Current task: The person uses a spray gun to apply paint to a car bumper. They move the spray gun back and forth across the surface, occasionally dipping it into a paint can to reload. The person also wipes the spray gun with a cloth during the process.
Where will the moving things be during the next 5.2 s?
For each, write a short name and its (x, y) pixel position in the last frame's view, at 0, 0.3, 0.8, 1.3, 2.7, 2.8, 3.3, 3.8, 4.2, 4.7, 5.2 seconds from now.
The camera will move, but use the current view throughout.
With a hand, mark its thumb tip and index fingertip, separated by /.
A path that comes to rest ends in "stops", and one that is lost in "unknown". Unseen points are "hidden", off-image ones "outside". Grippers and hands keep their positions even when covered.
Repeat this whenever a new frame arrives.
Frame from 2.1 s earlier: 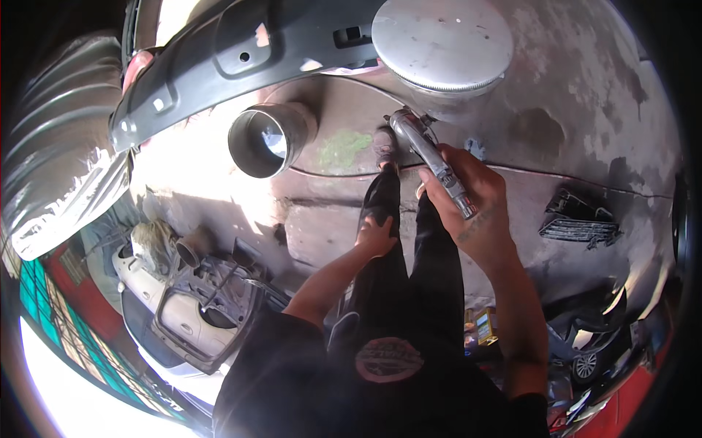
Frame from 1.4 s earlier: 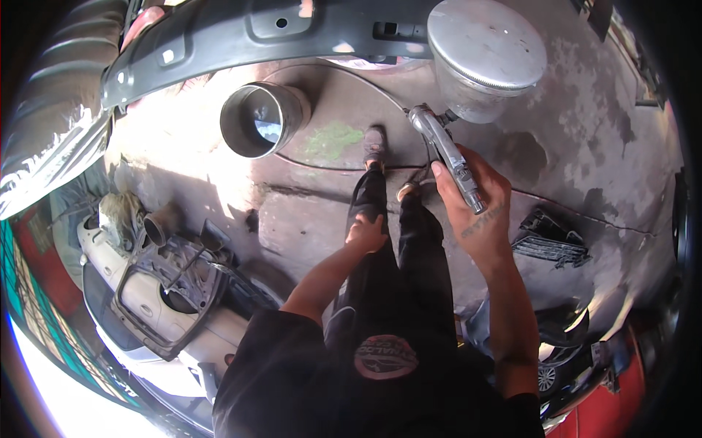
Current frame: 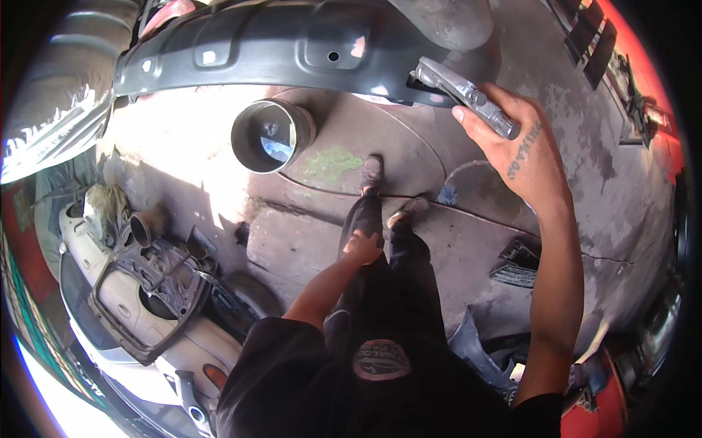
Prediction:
metal spray gun with paint cup: (448, 71) (438, 76) (426, 74) (400, 106) (183, 91) (178, 102) (196, 119) (186, 106) (128, 125) (105, 112) (107, 114)
long air hose: (335, 193) (333, 192) (319, 197) (274, 227) (187, 210) (186, 213) (201, 226) (171, 202) (120, 188) (113, 195) (108, 184)
left hand: (381, 251)/(374, 234) (381, 251)/(374, 234) (378, 251)/(373, 237) (382, 242)/(382, 224) (260, 222)/(266, 219) (258, 221)/(264, 218) (248, 215)/(252, 209) (223, 190)/(231, 181) (188, 177)/(194, 169) (180, 194)/(184, 188) (173, 163)/(180, 160)
right hand: (465, 111)/(469, 101) (462, 116)/(469, 105) (441, 120)/(449, 107) (387, 167)/(397, 165) (178, 138)/(191, 128) (174, 146)/(188, 135) (186, 148)/(201, 139) (173, 143)/(187, 142) (119, 157)/(131, 152) (101, 137)/(112, 129) (103, 137)/(112, 134)

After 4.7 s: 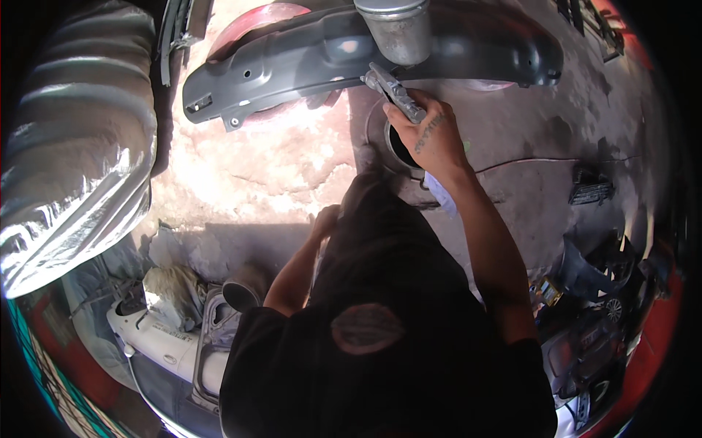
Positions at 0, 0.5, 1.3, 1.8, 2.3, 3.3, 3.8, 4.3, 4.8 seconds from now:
metal spray gun with paint cup: (394, 71) (385, 76) (347, 142) (339, 140) (258, 134) (260, 172) (266, 178) (421, 177) (498, 108)
long air hose: (488, 168) (466, 159) (375, 166) (367, 163) (322, 166) (333, 217) (343, 229) (360, 213) (398, 169)
left hand: (345, 217)/(344, 211) (316, 188)/(318, 184) (279, 173)/(283, 167) (276, 177)/(279, 170) (276, 182)/(278, 174) (243, 204)/(244, 198) (250, 205)/(252, 197) (289, 202)/(304, 196) unknown
right hand: (391, 105)/(396, 99) (380, 109)/(392, 107) (324, 169)/(334, 169) (318, 171)/(329, 167) (255, 172)/(261, 160) (250, 202)/(257, 189) (255, 212)/(264, 199) (382, 193)/(395, 192) (472, 122)/(478, 125)

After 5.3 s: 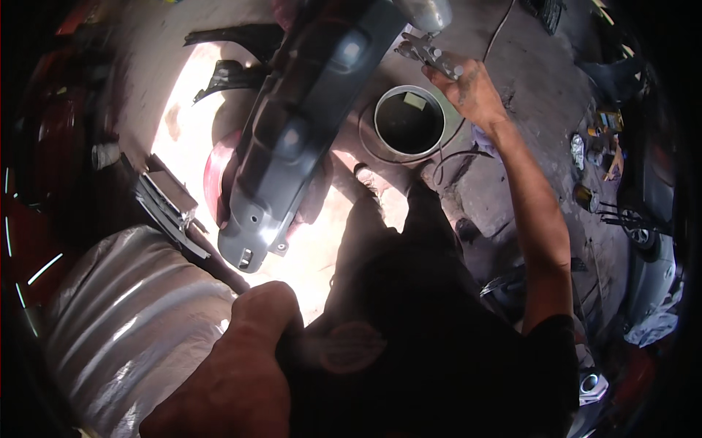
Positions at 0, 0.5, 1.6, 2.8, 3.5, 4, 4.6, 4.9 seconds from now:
metal spray gun with paint cup: (426, 44) (445, 46) (465, 36) outside outside outside outside outside
long air hose: (441, 162) (481, 141) (490, 131) (535, 49) (530, 34) (532, 47) stops
right hand: (438, 74)/(432, 68) (454, 73)/(455, 66) (476, 63)/(478, 55) outside outside outside outside outside

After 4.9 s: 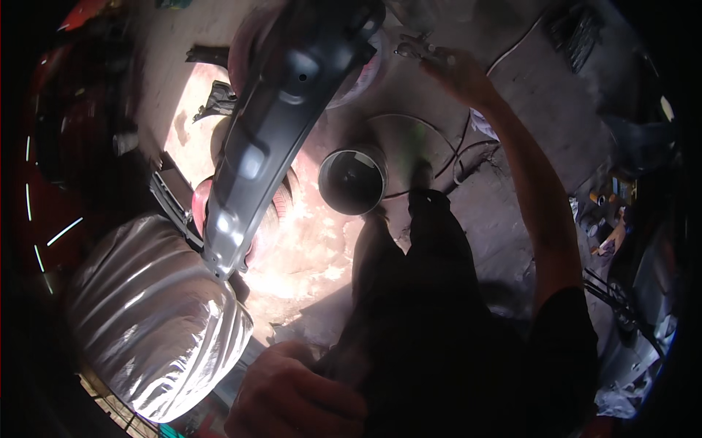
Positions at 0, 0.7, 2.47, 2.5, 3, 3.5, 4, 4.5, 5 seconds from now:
metal spray gun with paint cup: (422, 43) (429, 15) outside outside outside outside outside outside outside
long air hose: (456, 157) (460, 147) outside outside (357, 33) (403, 54) (434, 78) (438, 51) (449, 29)
left hand: outside outside (373, 196)/(376, 195) (380, 194)/(383, 193) (467, 153)/(464, 154) (470, 131)/(466, 131) (471, 141)/(468, 139) (499, 107)/(495, 110) (511, 70)/(508, 73)
right hand: (424, 68)/(430, 67) (424, 32)/(435, 30) outside outside outside outside outside outside outside

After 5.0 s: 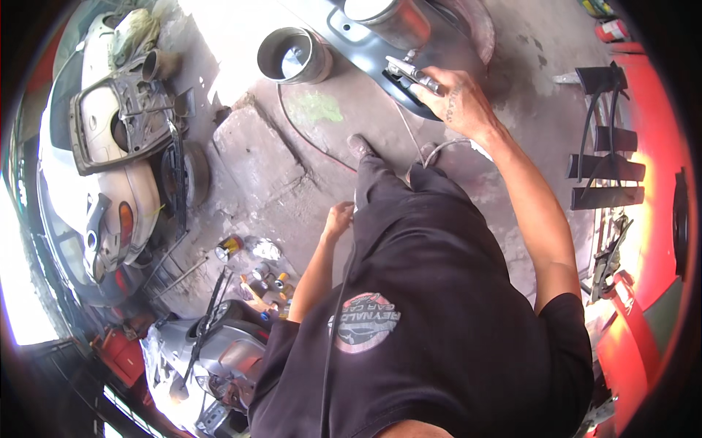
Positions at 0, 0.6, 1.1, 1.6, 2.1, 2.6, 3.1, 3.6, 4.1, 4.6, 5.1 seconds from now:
metal spray gun with paint cup: (408, 59) (392, 73) (401, 99) (423, 136) (422, 135) (419, 127) (315, 0) outside outside outside outside
long air hose: (318, 148) (308, 168) (290, 173) (289, 177) (292, 176) (282, 177) (305, 157) (322, 109) (308, 91) (256, 79) (246, 83)
left hand: (352, 207)/(354, 204) (361, 218)/(363, 215) (342, 218)/(345, 213) (308, 223)/(311, 218) (310, 216)/(313, 211) (310, 213)/(313, 207) (380, 195)/(388, 176) (385, 115)/(372, 80) (369, 109)/(367, 78) (301, 137)/(306, 123) (288, 143)/(291, 135)
right hand: (417, 86)/(423, 83) (403, 101)/(409, 86) (400, 133)/(409, 123) (408, 163)/(418, 161) (405, 159)/(416, 159) (396, 152)/(404, 151) (300, 34)/(314, 38) outside outside outside outside

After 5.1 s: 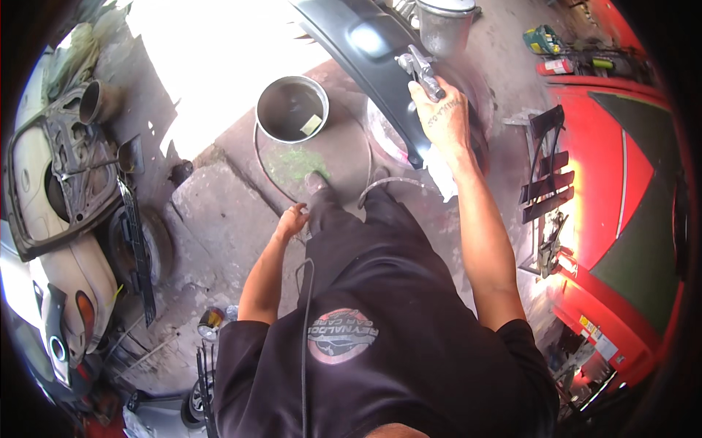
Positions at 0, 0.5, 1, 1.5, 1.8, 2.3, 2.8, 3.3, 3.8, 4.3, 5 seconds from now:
metal spray gun with paint cup: (430, 60) (420, 65) (410, 69) (382, 72) (403, 89) (429, 112) (427, 116) (414, 114) (394, 9) outside outside
long air hose: (373, 186) (364, 190) (360, 186) (356, 186) (352, 193) (359, 201) (364, 202) (364, 203) (314, 144) (315, 97) (306, 86)
left hand: (307, 216)/(304, 205) (305, 216)/(303, 206) (303, 215)/(301, 205) (316, 206)/(313, 196) (295, 217)/(293, 207) (303, 209)/(301, 199) (295, 212)/(294, 201) (299, 208)/(298, 199) (360, 175)/(358, 143) (371, 119)/(358, 89) (320, 127)/(323, 116)
right hand: (413, 85)/(420, 89) (406, 93)/(412, 93) (395, 95)/(401, 98) (373, 99)/(382, 104) (390, 114)/(395, 116) (412, 136)/(417, 135) (410, 140)/(414, 137) (401, 139)/(406, 134) (369, 32)/(373, 35) outside outside

